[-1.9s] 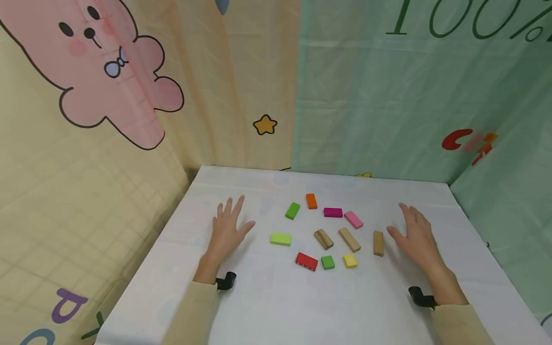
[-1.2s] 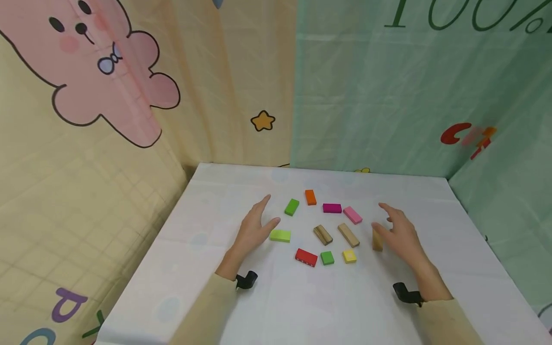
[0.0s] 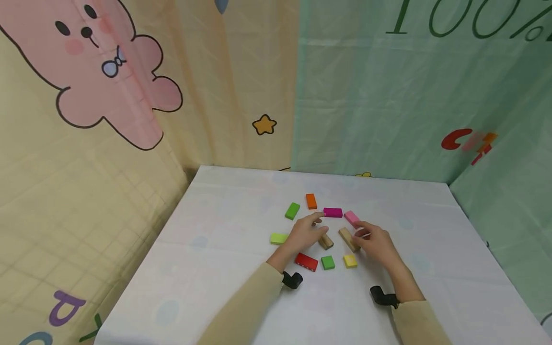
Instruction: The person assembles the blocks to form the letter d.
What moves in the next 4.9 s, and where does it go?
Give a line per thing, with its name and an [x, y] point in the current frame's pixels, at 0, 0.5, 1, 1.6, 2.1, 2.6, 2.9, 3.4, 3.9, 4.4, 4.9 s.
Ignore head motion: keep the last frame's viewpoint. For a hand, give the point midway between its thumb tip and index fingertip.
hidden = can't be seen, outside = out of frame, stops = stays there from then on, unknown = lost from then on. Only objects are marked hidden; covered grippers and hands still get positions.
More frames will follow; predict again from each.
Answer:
plain wooden block: [348, 239] [347, 239] [345, 239] [343, 240] [343, 246] [345, 251] stops
left hand: [326, 221] [331, 223] [335, 229] [338, 235] [339, 240] [342, 245] [341, 246] [340, 245] [333, 234] [327, 236] [326, 240]
right hand: [351, 232] [349, 236] [346, 234] [342, 237] [341, 243] [343, 248] stops

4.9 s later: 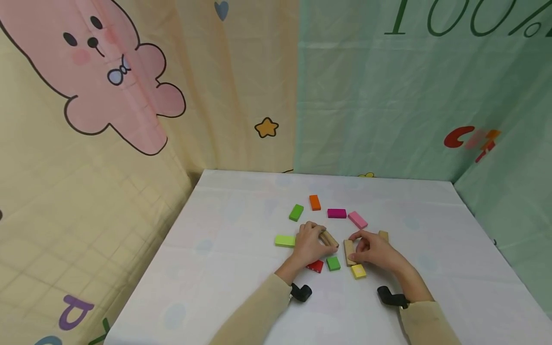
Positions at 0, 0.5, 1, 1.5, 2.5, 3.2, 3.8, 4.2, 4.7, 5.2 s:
plain wooden block: [384, 237] [384, 237] [384, 237] [384, 238] [383, 242] [384, 242] [381, 239] [380, 239] [377, 238] [370, 233]
left hand: [330, 240] [328, 241] [328, 239] [336, 241] [355, 265] [351, 265] stops
right hand: [348, 249] [348, 249] [350, 247] [366, 235] [383, 239] [383, 242] [379, 239] [378, 239] [374, 236] [369, 231]

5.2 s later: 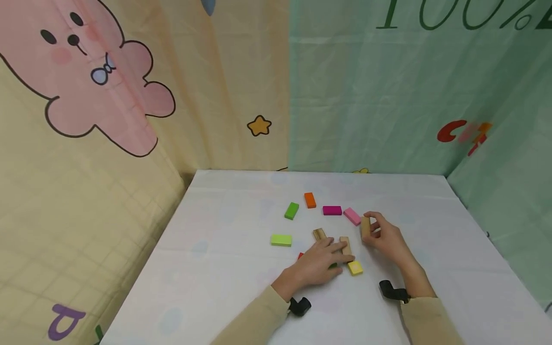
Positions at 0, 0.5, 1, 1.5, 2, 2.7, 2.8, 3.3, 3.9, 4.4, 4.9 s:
plain wooden block: [366, 230] [362, 228] [357, 226] [347, 224] [345, 224] [343, 226] stops
right hand: [364, 228] [360, 227] [355, 224] [346, 222] [344, 222] [342, 224] [341, 224] [340, 226] [340, 225] [340, 225] [346, 212]

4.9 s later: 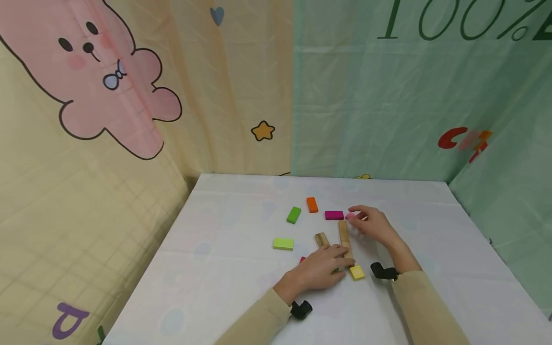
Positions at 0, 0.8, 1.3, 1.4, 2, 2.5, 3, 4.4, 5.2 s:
left hand: [350, 271] [348, 266] [349, 262] [349, 261] [347, 251] [347, 255] stops

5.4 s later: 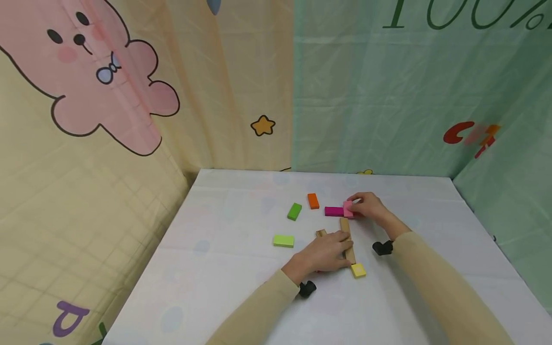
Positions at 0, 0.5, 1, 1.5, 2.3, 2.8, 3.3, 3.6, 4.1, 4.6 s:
right hand: [347, 205] [343, 205] [342, 206] [342, 206] [342, 207] [343, 206] [343, 200] [338, 199] [330, 207] [329, 211]

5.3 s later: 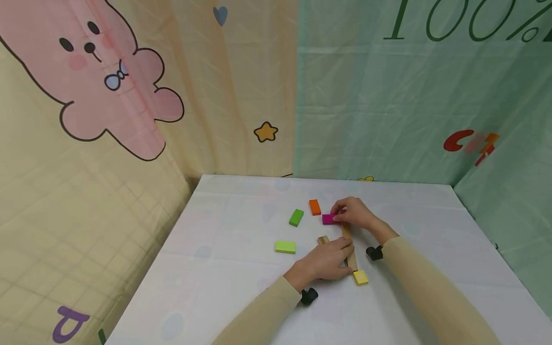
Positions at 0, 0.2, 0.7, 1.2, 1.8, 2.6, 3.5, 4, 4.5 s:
magenta block: [330, 219] [330, 219] [330, 213] [335, 206] [341, 201] [346, 200] [344, 201] stops
right hand: [331, 217] [330, 216] [329, 208] [333, 201] [339, 197] [347, 198] [344, 199] stops

